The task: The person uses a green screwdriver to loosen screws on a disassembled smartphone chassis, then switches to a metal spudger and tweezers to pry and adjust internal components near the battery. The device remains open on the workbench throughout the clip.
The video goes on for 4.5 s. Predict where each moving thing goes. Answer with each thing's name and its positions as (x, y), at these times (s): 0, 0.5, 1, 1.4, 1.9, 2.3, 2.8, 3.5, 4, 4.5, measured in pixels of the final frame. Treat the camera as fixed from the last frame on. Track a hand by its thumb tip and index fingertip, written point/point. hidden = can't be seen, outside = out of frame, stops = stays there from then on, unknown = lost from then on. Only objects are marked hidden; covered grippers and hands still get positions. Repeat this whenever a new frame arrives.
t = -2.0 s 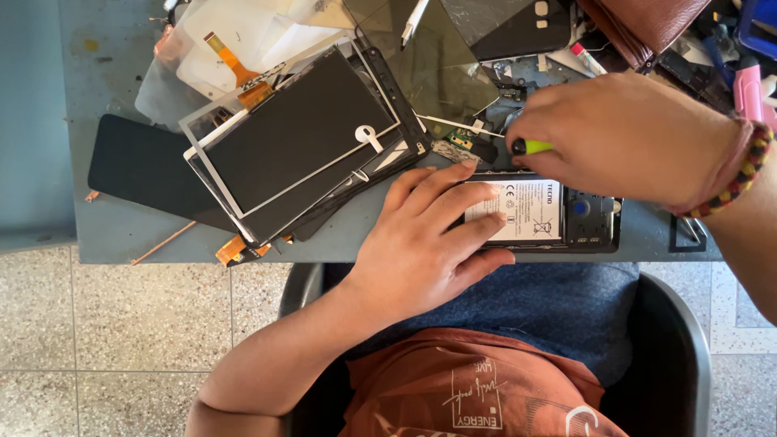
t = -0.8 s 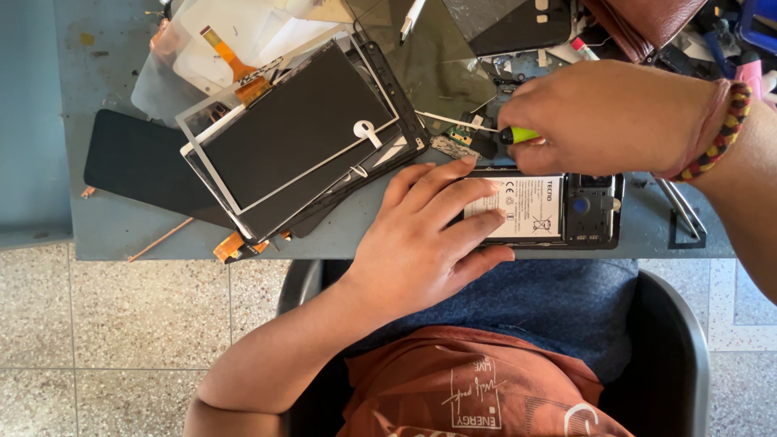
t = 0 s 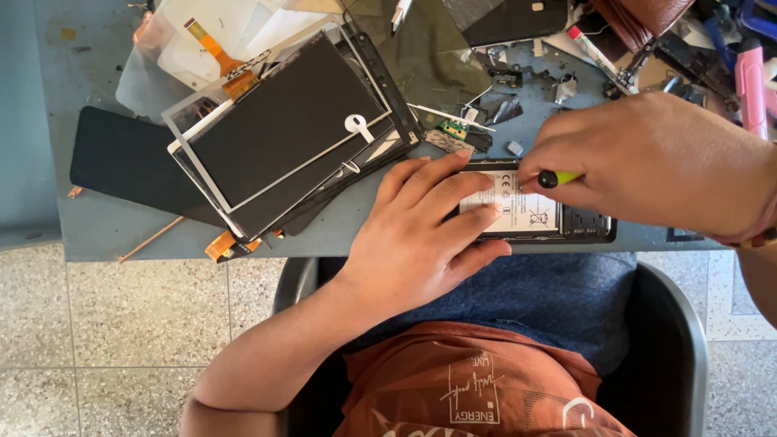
green screwdriver with black cap: (566, 177) (689, 160) (651, 164) (638, 163) (637, 188) (619, 216) (614, 220) (617, 221) stops
left hand: (501, 250)/(488, 216) (501, 252)/(489, 214) (503, 251)/(491, 215) (502, 251)/(490, 215) (502, 245)/(493, 200) (495, 235)/(487, 208) (491, 232)/(488, 213) (488, 230)/(489, 216) (490, 229)/(487, 217) (488, 226)/(485, 202)
right hand: (545, 199)/(523, 172) (635, 167)/(616, 148) (747, 148)/(698, 147) (698, 140)/(672, 144) (697, 176)/(665, 167) (665, 221)/(632, 198) (658, 232)/(628, 200) (655, 244)/(630, 205) stops

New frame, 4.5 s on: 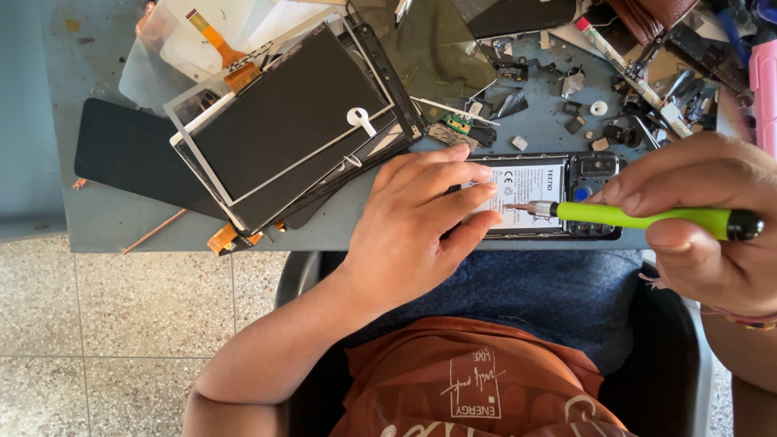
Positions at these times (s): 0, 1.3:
green screwdriver with black cap: (628, 217) (609, 227)
left hand: (490, 222)/(487, 197) (488, 226)/(486, 214)
right hand: (662, 240)/(640, 202) (647, 257)/(620, 207)

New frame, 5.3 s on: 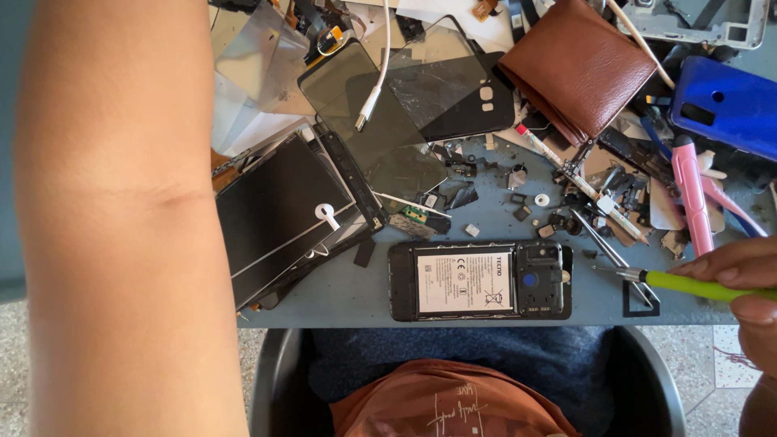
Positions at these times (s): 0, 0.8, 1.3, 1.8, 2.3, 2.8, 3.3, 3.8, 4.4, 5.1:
green screwdriver with black cap: (697, 288) (693, 289) (697, 294) (689, 302) (682, 319) (663, 328) (657, 329) (571, 338) (536, 330) (529, 343)
right hand: (747, 288)/(713, 270) (732, 286)/(706, 267) (730, 295)/(703, 288) (737, 312)/(725, 301) (717, 335)/(707, 306) (687, 350)/(679, 314) (679, 352)/(671, 316) (610, 363)/(595, 326) (572, 354)/(562, 316) (557, 376)/(551, 329)

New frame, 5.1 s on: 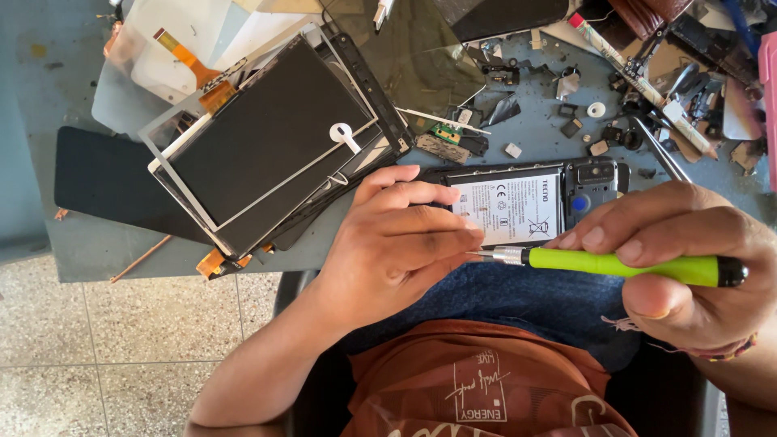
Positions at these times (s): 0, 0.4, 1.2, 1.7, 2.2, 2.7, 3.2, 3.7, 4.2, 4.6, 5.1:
green screwdriver with black cap: (602, 263) (603, 267) (726, 243) (720, 246) (700, 242) (703, 226) (715, 245) (735, 223) (615, 209) (624, 218) (609, 228)
left hand: (470, 263)/(472, 249) (474, 261)/(475, 232) (479, 257)/(481, 223) (479, 255)/(481, 225) (480, 255)/(483, 222) (478, 252)/(482, 222) (479, 252)/(484, 210) (479, 250)/(484, 202) (478, 243)/(483, 202) (480, 247)/(482, 209) (475, 256)/(479, 236)
right hand: (645, 297)/(629, 247) (646, 307)/(634, 253) (737, 253)/(773, 229) (728, 264)/(760, 232) (677, 276)/(729, 235) (670, 258)/(689, 235) (667, 266)/(681, 238) (679, 220)/(711, 197) (603, 210)/(672, 173) (631, 215)/(707, 164) (619, 227)/(689, 188)

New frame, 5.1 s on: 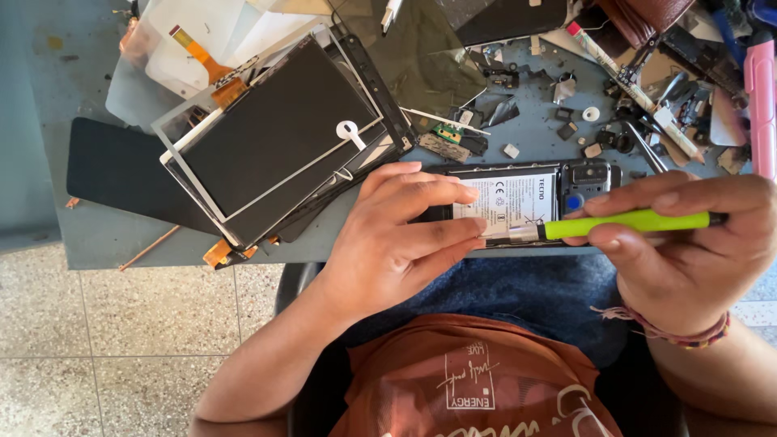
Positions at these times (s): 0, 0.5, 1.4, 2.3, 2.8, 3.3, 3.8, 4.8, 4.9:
green screwdriver with black cap: (601, 226) (603, 232) (735, 216) (711, 208) (721, 186) (702, 191) (698, 193) (703, 203) (668, 222)
left hand: (473, 250)/(478, 231) (475, 248)/(476, 231) (474, 240)/(478, 220) (475, 241)/(478, 219) (478, 241)/(481, 220) (474, 242)/(479, 221) (475, 243)/(480, 221) (473, 242)/(480, 182) (471, 243)/(477, 179)
right hand: (611, 225)/(676, 190) (603, 231)/(672, 198) (720, 220)/(728, 196) (696, 224)/(713, 194) (685, 213)/(726, 167) (667, 216)/(707, 167) (669, 213)/(679, 192) (677, 214)/(703, 174) (639, 229)/(682, 191)

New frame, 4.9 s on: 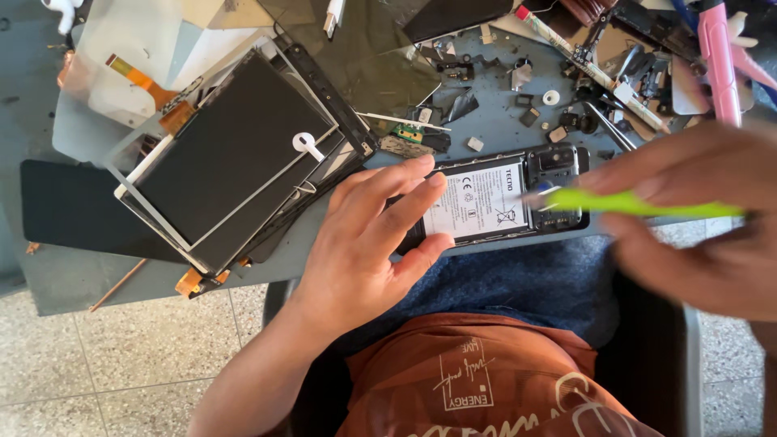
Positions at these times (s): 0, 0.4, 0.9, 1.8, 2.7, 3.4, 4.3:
green screwdriver with black cap: (631, 203) (537, 207) (559, 200) (565, 218) (715, 144) (698, 139) (677, 136)
left hand: (443, 243)/(437, 180) (446, 244)/(436, 177) (438, 235)/(433, 211) (433, 241)/(435, 224) (441, 239)/(440, 214) stops
right hand: (605, 212)/(640, 170) (527, 221)/(552, 189) (574, 213)/(605, 160) (569, 231)/(600, 187) (692, 156)/(691, 149) (679, 145)/(693, 121) (644, 159)/(656, 137)

